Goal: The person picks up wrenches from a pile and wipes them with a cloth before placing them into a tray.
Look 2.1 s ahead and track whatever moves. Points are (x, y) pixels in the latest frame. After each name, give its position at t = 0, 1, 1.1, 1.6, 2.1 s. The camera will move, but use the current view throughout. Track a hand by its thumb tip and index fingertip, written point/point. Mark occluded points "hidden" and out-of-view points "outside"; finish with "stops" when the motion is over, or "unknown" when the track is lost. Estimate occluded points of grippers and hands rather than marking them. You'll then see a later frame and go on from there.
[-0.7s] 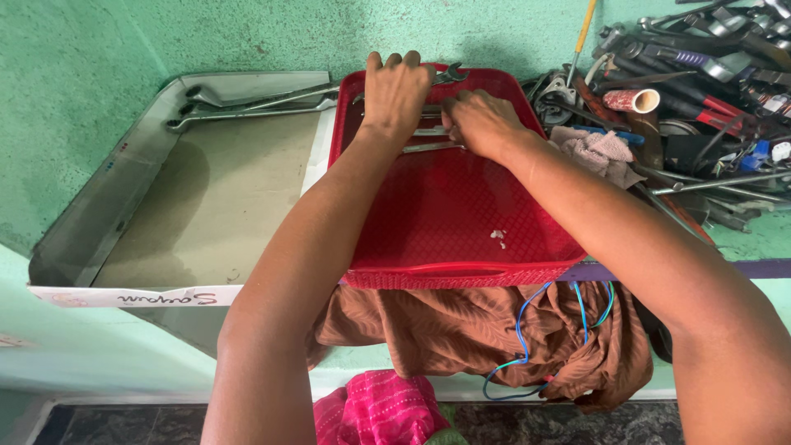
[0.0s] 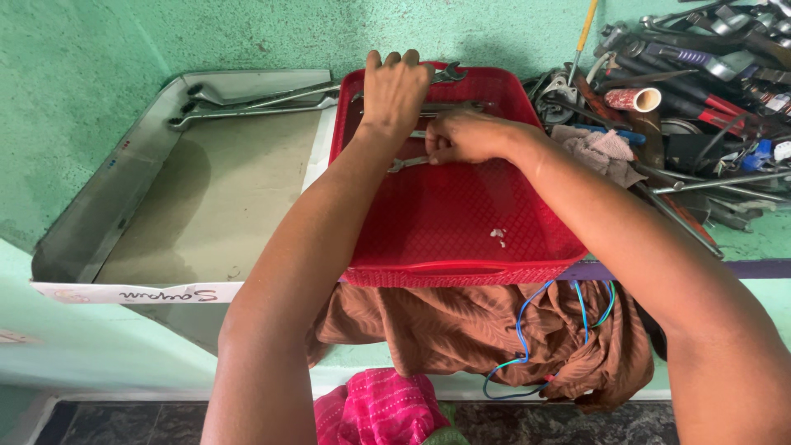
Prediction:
large open-end steel wrench: (436, 75) (435, 95) (434, 96) (434, 66) (430, 58)
small silver wrench: (428, 159) (431, 170) (435, 173) (432, 159) (422, 121)
left hand: (406, 91)/(415, 88) (412, 102)/(414, 97) (417, 107)/(414, 96) (401, 82)/(415, 72) (406, 74)/(411, 64)
right hand: (433, 163)/(435, 154) (439, 173)/(444, 170) (440, 176)/(447, 172) (437, 168)/(435, 158) (428, 120)/(424, 107)

